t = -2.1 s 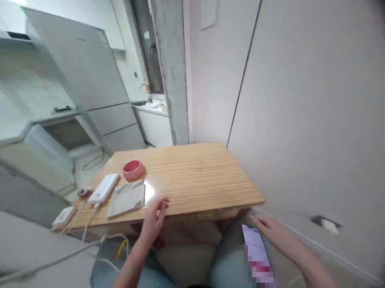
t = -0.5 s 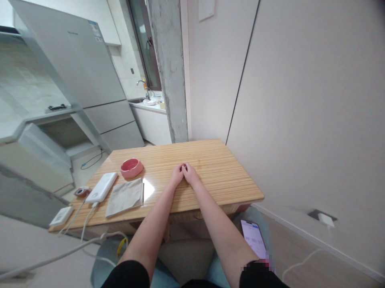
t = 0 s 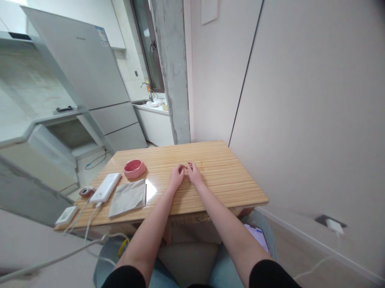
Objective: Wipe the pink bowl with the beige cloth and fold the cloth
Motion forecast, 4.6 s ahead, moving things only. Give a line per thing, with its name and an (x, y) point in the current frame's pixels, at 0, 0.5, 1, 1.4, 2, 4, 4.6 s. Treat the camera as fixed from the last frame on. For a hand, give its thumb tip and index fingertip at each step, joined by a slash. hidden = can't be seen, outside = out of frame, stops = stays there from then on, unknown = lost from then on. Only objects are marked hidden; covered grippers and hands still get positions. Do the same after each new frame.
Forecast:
pink bowl: (135, 168) (135, 167) (175, 159) (178, 162) (177, 164) (180, 158) (176, 157)
beige cloth: (129, 198) (129, 198) (129, 198) (129, 198) (129, 198) hidden (179, 164)
left hand: (183, 168)/(185, 167) (141, 172)/(138, 172) (178, 166)/(178, 167) (181, 169)/(181, 170) (151, 173)/(149, 167) (177, 159)/(172, 156) (175, 157)/(171, 158)

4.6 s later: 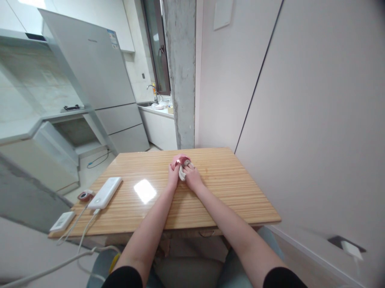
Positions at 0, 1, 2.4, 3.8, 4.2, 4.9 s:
left hand: (180, 163)/(176, 164) (180, 166)/(172, 161) (186, 168)/(178, 161) (183, 167)/(176, 160) (187, 169)/(174, 159) (181, 167)/(171, 159)

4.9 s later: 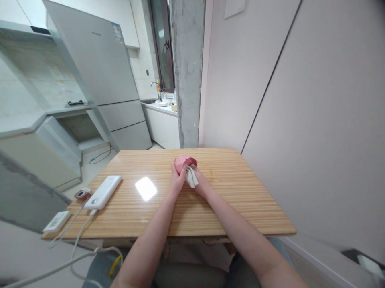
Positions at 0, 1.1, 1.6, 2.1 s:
beige cloth: (191, 176) (187, 176) (189, 168) (183, 173)

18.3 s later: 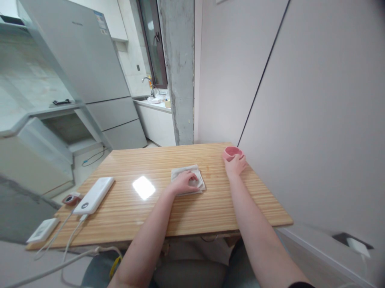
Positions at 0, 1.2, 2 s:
beige cloth: (188, 179) (191, 174) (186, 169)
left hand: (199, 190)/(197, 183) (180, 162)/(181, 161) unknown
right hand: (225, 157)/(233, 156) (199, 165)/(196, 161) (206, 166)/(204, 158)

